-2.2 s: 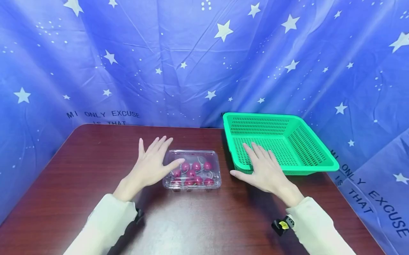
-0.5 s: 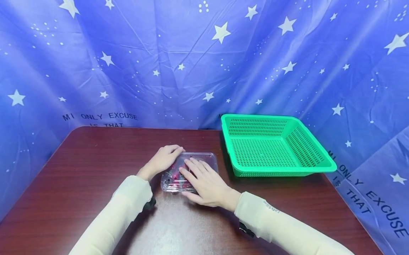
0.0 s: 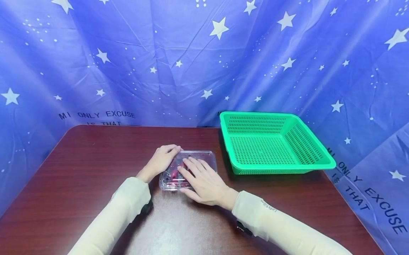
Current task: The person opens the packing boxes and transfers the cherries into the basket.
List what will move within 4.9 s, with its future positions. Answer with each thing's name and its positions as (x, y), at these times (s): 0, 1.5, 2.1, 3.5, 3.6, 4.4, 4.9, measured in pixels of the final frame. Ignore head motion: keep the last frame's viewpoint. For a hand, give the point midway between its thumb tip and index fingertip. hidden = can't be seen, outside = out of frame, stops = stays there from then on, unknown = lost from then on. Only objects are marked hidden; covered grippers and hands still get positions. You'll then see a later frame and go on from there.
left hand: (186, 149) (175, 154) (177, 156) (173, 159) (173, 160) (176, 169) (177, 171)
right hand: (185, 180) (190, 178) (191, 177) (188, 172) (189, 171) (193, 166) (193, 165)

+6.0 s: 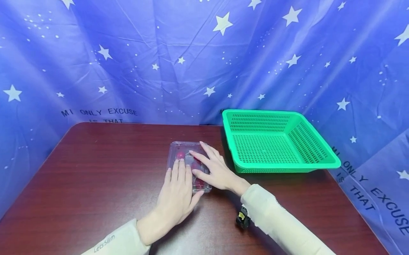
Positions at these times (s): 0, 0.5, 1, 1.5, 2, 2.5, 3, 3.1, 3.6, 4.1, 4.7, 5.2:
right hand: (197, 163) (199, 161) (203, 161) (207, 167) (217, 165) (215, 170) (215, 178) stops

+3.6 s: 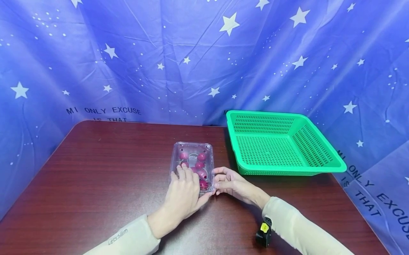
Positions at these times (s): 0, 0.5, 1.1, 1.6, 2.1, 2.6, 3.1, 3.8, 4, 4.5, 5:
left hand: (206, 184) (207, 184) (206, 183) (206, 183) (206, 181) (207, 181) (204, 183) (203, 182) (202, 181) (198, 173) (193, 170)

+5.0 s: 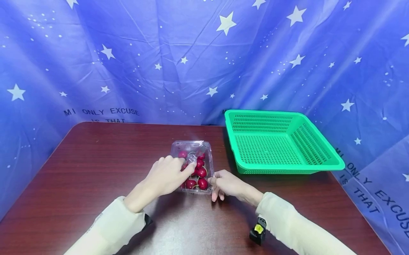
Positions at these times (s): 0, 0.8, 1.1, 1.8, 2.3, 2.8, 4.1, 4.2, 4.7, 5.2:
left hand: (192, 170) (183, 170) (178, 170) (161, 163) (153, 166) (147, 173) (142, 177) (141, 177) (139, 180) (136, 179)

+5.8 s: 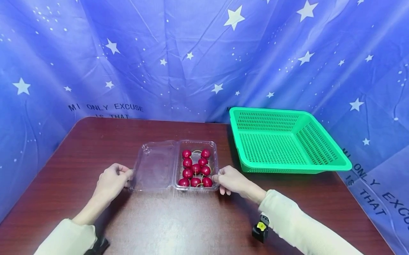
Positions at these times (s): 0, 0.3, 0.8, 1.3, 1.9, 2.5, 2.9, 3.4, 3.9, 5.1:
left hand: (134, 172) (134, 168) (142, 165) (164, 158) (182, 159) stops
right hand: (221, 183) (220, 183) (220, 183) (220, 183) (220, 183) (220, 183) (219, 183) (221, 184) (221, 168) (206, 145)

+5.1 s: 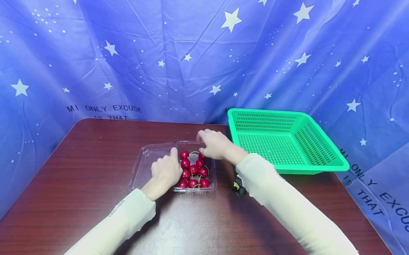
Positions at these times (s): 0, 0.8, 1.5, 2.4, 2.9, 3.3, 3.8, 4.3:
red cherry with stem: (202, 156) (201, 156) (200, 156) (201, 156) (202, 152) (206, 139) (221, 124) (245, 121)
right hand: (204, 146) (204, 159) (204, 161) (205, 161) (205, 155) (211, 141) (226, 125) (250, 123)

